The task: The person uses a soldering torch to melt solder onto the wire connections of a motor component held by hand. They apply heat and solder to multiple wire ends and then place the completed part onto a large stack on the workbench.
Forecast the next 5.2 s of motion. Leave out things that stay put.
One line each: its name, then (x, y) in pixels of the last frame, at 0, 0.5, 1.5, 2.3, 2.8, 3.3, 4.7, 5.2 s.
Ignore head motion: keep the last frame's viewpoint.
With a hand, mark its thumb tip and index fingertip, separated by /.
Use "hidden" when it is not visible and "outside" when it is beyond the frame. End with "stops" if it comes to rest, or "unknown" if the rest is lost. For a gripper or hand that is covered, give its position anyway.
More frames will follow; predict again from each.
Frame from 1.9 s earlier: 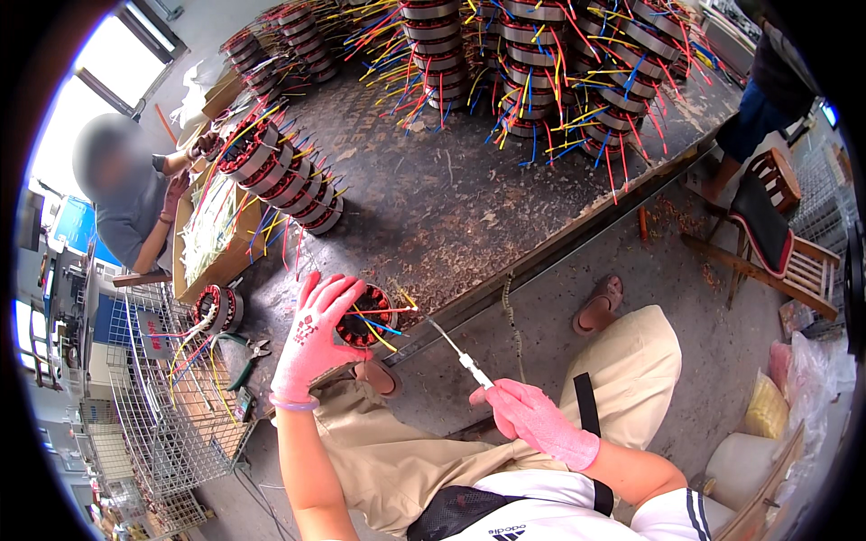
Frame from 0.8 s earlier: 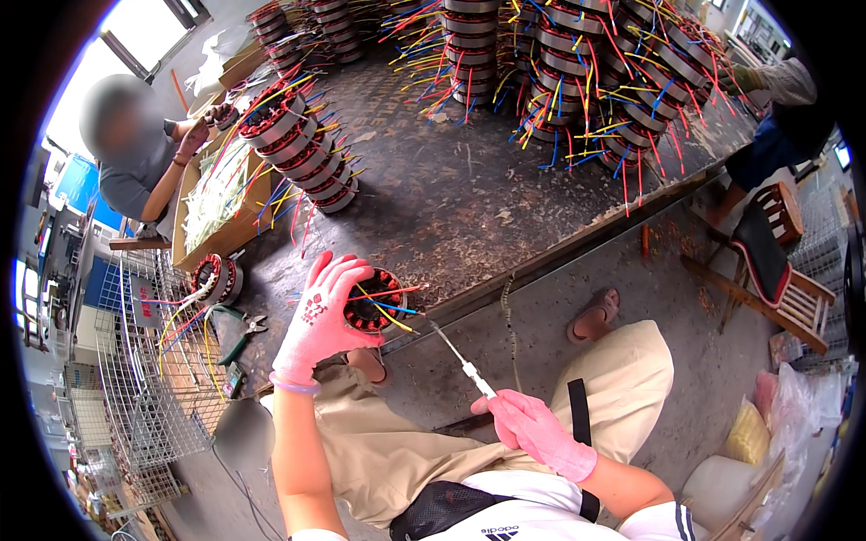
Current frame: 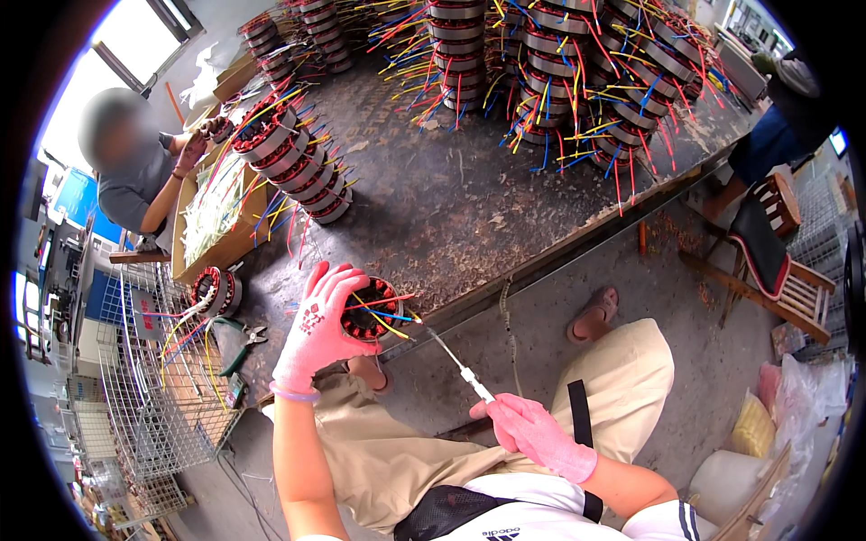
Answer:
soldering torch: (471, 377) (470, 377) (506, 361) (562, 332) (569, 326) (582, 329) (722, 317) (724, 315)
motor stator with colored wires: (368, 308) (369, 309) (367, 310) (234, 116) (258, 115) (259, 117) (263, 116) (220, 217)
left hand: (374, 347)/(366, 280) (373, 348)/(367, 281) (380, 351)/(369, 283) (241, 145)/(213, 86) (271, 128)/(247, 86) (276, 121)/(256, 83) (283, 132)/(240, 81) (242, 292)/(232, 114)
right hand: (493, 406)/(474, 418) (492, 406)/(475, 418) (528, 394)/(506, 402) (587, 363)/(587, 401) (589, 359)/(585, 394) (605, 366)/(573, 371) (726, 355)/(701, 347) (729, 344)/(704, 341)

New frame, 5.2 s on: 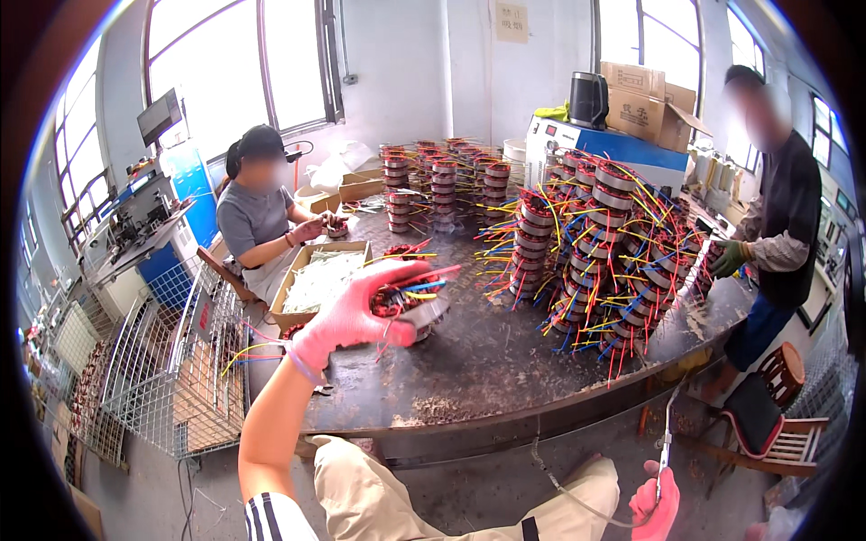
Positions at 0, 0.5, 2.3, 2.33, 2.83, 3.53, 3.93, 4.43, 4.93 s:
soldering torch: (666, 445) (671, 456) (663, 459) (663, 458) (621, 462) (481, 467) (473, 466) stops
motor stator with colored wires: (409, 308) (419, 337) (432, 362) (433, 360) (422, 384) (417, 409) stops
left hand: (418, 342)/(421, 263) (418, 381)/(440, 301) (434, 414)/(456, 323) (433, 414)/(456, 324) (432, 428)/(440, 355) (418, 436)/(428, 386) (415, 434)/(430, 385) stops
right hand: (669, 465)/(648, 464) (673, 477)/(654, 477) (668, 483)/(644, 484) (668, 483)/(644, 483) (625, 490)/(601, 493) (492, 484)/(476, 491) (483, 484)/(468, 492) stops

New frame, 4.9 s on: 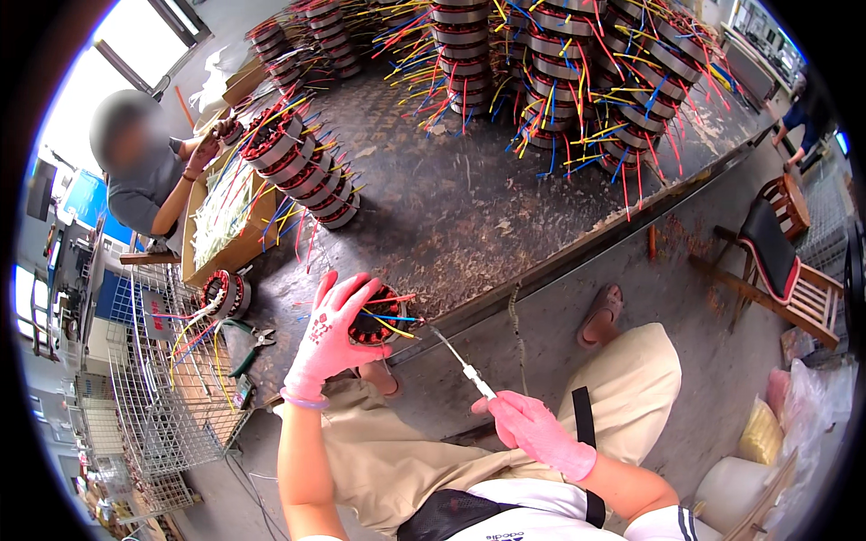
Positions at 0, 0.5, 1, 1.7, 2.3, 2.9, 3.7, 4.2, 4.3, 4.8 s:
soldering torch: (474, 375) (471, 377) (471, 376) (471, 375) (472, 377) (474, 376) (507, 398) (507, 409) stops
right hand: (493, 403)/(476, 413) (493, 404)/(475, 415) (492, 403)/(475, 415) (491, 403)/(475, 415) (492, 403)/(474, 415) (494, 404)/(476, 415) (542, 439)/(511, 444) (543, 449)/(510, 456) stops

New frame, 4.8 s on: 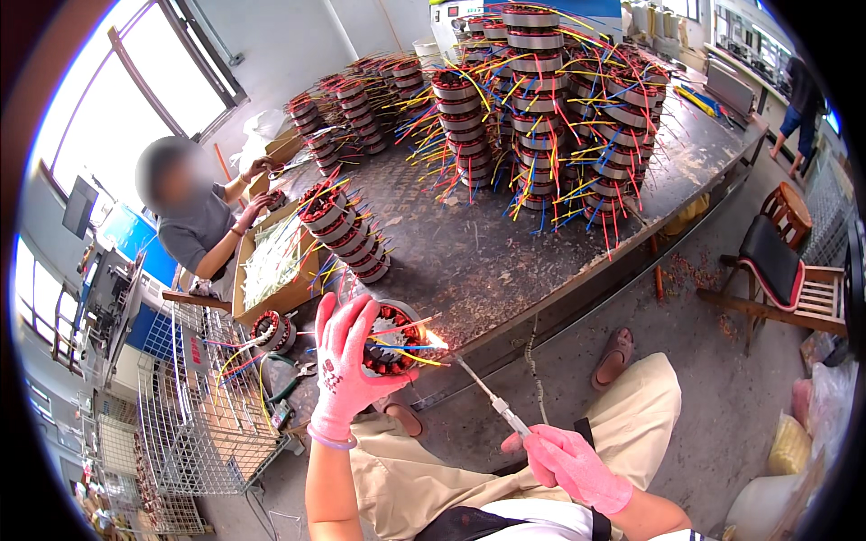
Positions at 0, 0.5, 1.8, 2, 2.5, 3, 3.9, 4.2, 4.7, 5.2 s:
soldering torch: (503, 408) (570, 374) (740, 305) (741, 308) (746, 318) (753, 315) (756, 301) (761, 291) (762, 304) (760, 297)
motor stator with colored wires: (390, 339) (386, 368) (320, 200) (321, 198) (317, 199) (318, 196) (313, 200) (312, 195) (294, 214) (295, 202)
left hand: (408, 368)/(374, 304) (414, 408)/(354, 328) (330, 205)/(306, 168) (329, 204)/(305, 167) (326, 209)/(294, 167) (370, 296)/(336, 281) (379, 275)/(328, 270) (387, 261)/(334, 273) (376, 259)/(324, 269) (381, 264)/(329, 259)
right hand: (532, 439)/(508, 449) (597, 406)/(570, 416) (745, 335)/(722, 325) (745, 338)/(723, 329) (754, 349)/(729, 338) (761, 347)/(737, 331) (762, 327)/(740, 310) (765, 324)/(740, 310) (769, 327)/(744, 320) (767, 326)/(746, 313)

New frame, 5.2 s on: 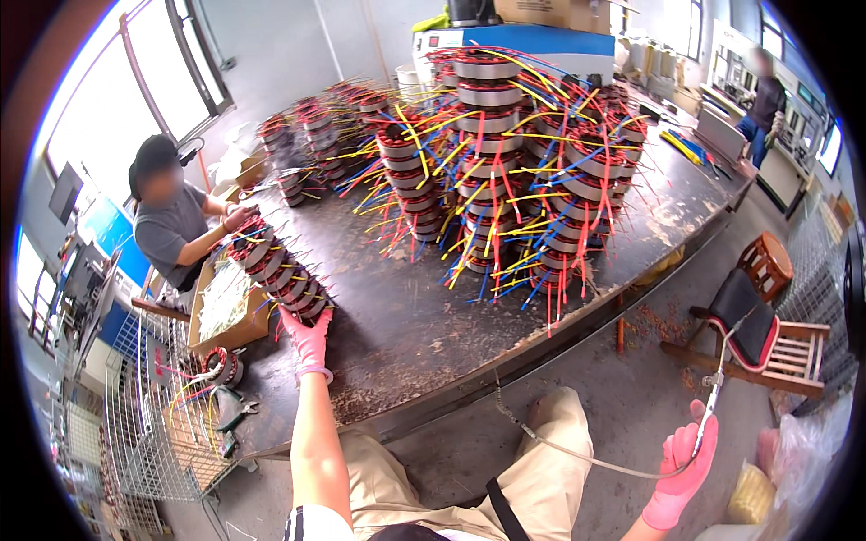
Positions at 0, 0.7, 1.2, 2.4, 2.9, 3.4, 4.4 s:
soldering torch: (714, 390) (723, 390) (712, 390) (709, 373) (713, 378) (714, 382) (718, 392)
motor stator with colored wires: (252, 241) (266, 234) (261, 228) (264, 226) (267, 227) (266, 224) (264, 216)
stack of motor stators: (290, 283) (300, 281) (294, 274) (298, 274) (302, 272) (299, 269) (298, 265)
left hand: (329, 310)/(282, 299) (326, 312)/(288, 289) (350, 288)/(308, 310) (332, 306)/(304, 290) (334, 301)/(296, 298) (341, 292)/(293, 294) (334, 319)/(293, 315)
right hand: (717, 420)/(695, 404) (724, 418)/(702, 397) (718, 425)/(692, 407) (709, 404)/(692, 383) (711, 409)/(693, 388) (712, 411)/(699, 389) (718, 413)/(701, 394)

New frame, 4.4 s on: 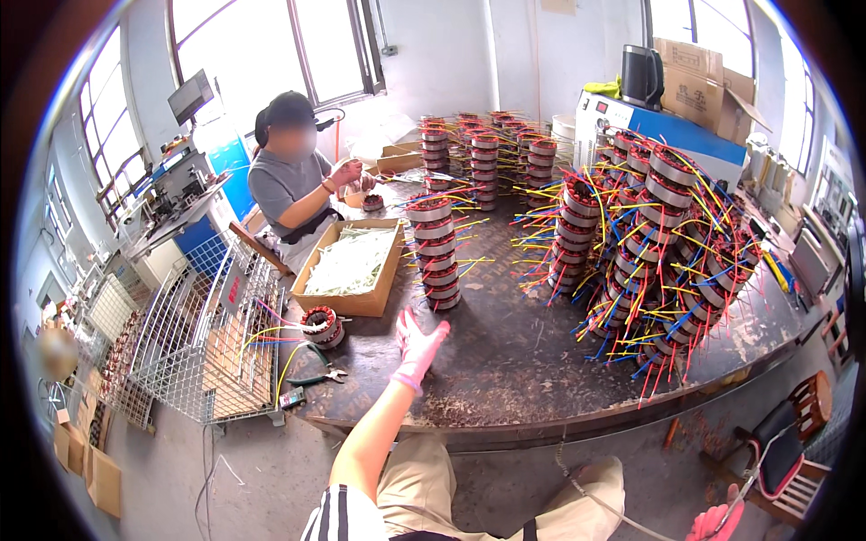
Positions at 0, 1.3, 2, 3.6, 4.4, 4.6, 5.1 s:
stack of motor stators: (438, 266) (438, 266) (438, 266) (419, 259) (429, 260) stops
left hand: (447, 326)/(405, 307) (458, 359)/(440, 337) (457, 359)/(440, 337) (444, 279)/(405, 294) (445, 279)/(408, 294) (441, 281)/(410, 294) (439, 279)/(415, 295)
right hand: (740, 504)/(732, 486) (722, 519)/(715, 498) (721, 519)/(714, 498) (741, 494)/(727, 481) (744, 501)/(733, 486) (741, 502)/(731, 484) (740, 509)/(733, 491)

